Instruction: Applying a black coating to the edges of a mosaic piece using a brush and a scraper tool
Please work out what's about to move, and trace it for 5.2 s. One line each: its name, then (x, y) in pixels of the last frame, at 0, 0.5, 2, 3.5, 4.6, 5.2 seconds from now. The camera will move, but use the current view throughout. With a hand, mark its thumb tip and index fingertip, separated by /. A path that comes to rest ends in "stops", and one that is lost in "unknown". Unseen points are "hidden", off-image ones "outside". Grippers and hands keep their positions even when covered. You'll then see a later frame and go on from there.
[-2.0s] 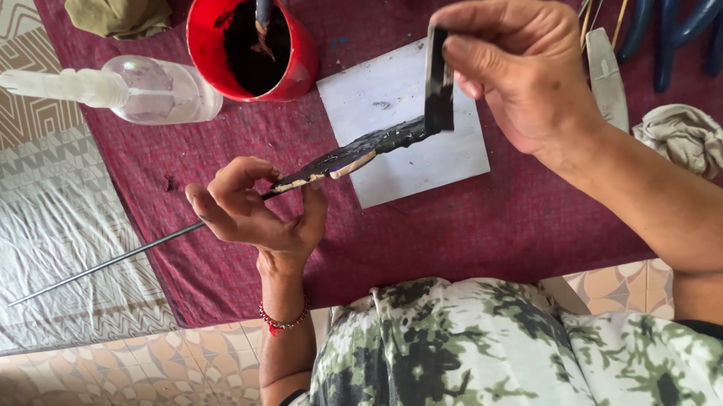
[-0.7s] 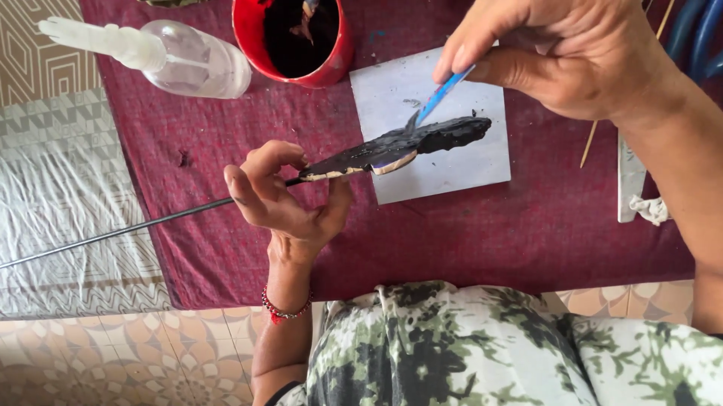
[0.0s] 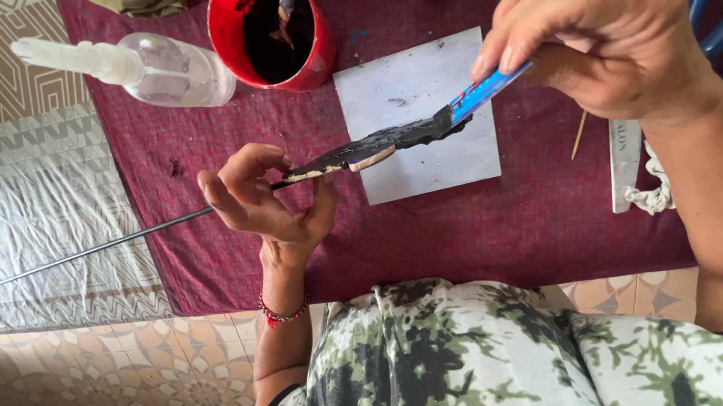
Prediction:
blue plastic card scraper: (479, 96) (475, 109) (496, 106) (504, 105) (489, 124) (479, 139)
left hand: (317, 170)/(204, 180) (315, 163)/(206, 175) (308, 161)/(206, 177) stops
right hand: (517, 69)/(509, 66) (509, 92)/(511, 100) (522, 116)/(525, 122) (527, 116)/(534, 126) (502, 150)/(511, 167) (475, 182)/(485, 183)

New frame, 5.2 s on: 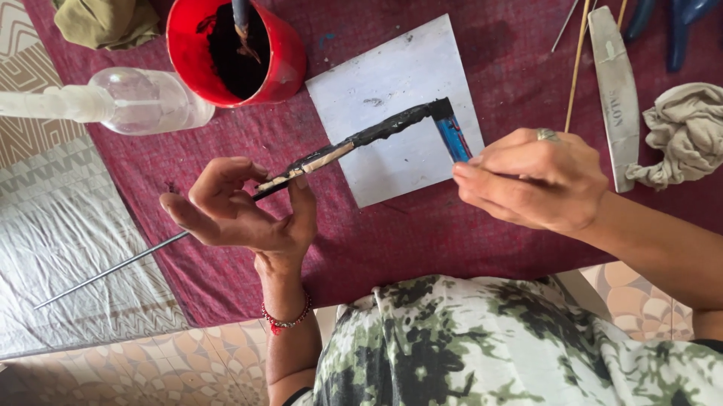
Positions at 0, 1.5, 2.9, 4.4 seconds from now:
blue plastic card scraper: (452, 133) (458, 134) (405, 151) (393, 186)
left hand: (285, 170)/(167, 207) (289, 173)/(170, 208) (295, 178)/(173, 207) (303, 183)/(175, 212)
right hand: (454, 178)/(462, 178) (459, 159)/(462, 176) (420, 186)/(419, 197) (408, 212)/(399, 227)

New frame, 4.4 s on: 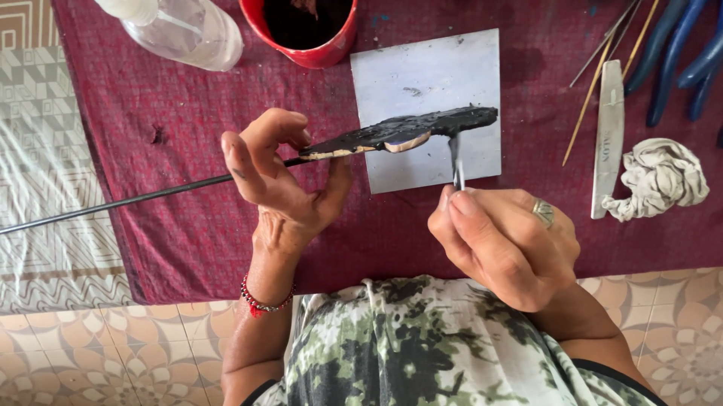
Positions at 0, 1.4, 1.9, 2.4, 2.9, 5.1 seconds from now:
blue plastic card scraper: (456, 164) (424, 173) (433, 187) (432, 168) (441, 168) (454, 192)
right hand: (458, 193)/(463, 202) (415, 211)/(425, 215) (438, 210)/(450, 228) (444, 195)/(451, 207) (442, 193)/(466, 205) (444, 228)/(463, 226)

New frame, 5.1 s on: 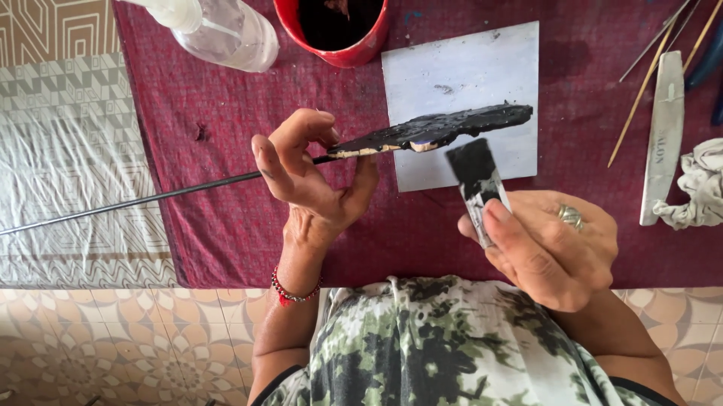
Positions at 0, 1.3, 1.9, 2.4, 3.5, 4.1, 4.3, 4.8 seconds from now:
blue plastic card scraper: (480, 189) (510, 166) (458, 178) (497, 174) (447, 199) (435, 192) (459, 186) (455, 180)
right hand: (468, 226)/(488, 224) (524, 189)/(528, 187) (484, 197)/(467, 196) (494, 187)/(513, 237) (464, 214)/(455, 224) (438, 206)/(438, 216) (476, 214)/(468, 221) (482, 218)/(468, 217)

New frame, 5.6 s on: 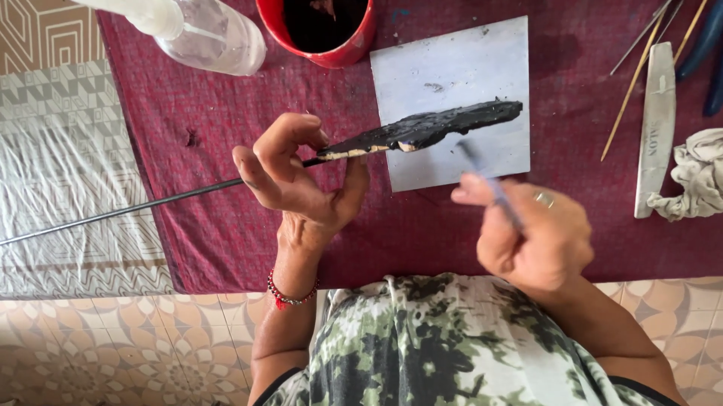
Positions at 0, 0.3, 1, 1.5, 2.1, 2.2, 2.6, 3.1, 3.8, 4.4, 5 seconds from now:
blue plastic card scraper: (490, 184) (483, 163) (491, 162) (486, 154) (555, 120) (557, 122) (535, 115) (528, 103) (537, 97) (519, 105) (470, 137)
left hand: (346, 153)/(238, 156) (347, 149)/(237, 154) (349, 148)/(238, 152) (344, 148)/(236, 152) (344, 150)/(239, 157) (344, 150)/(240, 157) (344, 145)/(243, 156) (346, 145)/(236, 153) (348, 145)/(241, 155) (340, 143)/(236, 160) (346, 135)/(202, 128)
right hand: (490, 218)/(477, 194) (484, 188)/(511, 169) (485, 190)/(504, 176) (495, 191)/(516, 183) (577, 138)/(595, 128) (584, 142)/(598, 133) (556, 128)/(563, 110) (562, 119)/(558, 98) (562, 114)/(561, 97) (547, 122)/(551, 102) (480, 157)/(492, 152)

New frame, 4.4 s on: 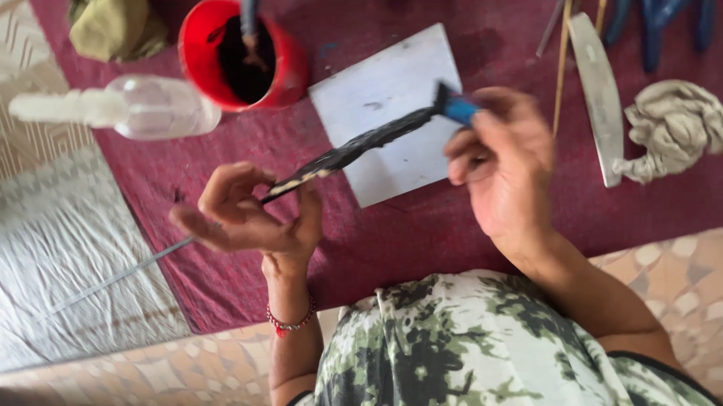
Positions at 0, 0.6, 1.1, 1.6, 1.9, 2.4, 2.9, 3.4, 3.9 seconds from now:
black-coated mosaic piece on a metal rod: (345, 155) (331, 150) (361, 122) (391, 106) (391, 107) (396, 117) (396, 109) (403, 103) (407, 106)
blue plastic card scraper: (455, 106) (389, 152) (392, 143) (456, 105) (507, 127) (466, 67) (418, 132) (529, 162) (444, 157)
left hand: (294, 173)/(181, 211) (299, 164)/(152, 188) (309, 161)/(227, 144) (327, 156)/(311, 152) (316, 152)/(315, 152) (337, 160)/(335, 163) (333, 157)/(341, 159) (333, 152)/(336, 152) (328, 161)/(335, 161)
right hand: (485, 117)/(485, 98) (402, 169)/(411, 163) (402, 170)/(408, 159) (470, 140)/(471, 126) (520, 132)/(524, 128) (453, 52)/(444, 52) (424, 132)/(431, 125) (538, 180)/(517, 175) (450, 173)/(449, 188)

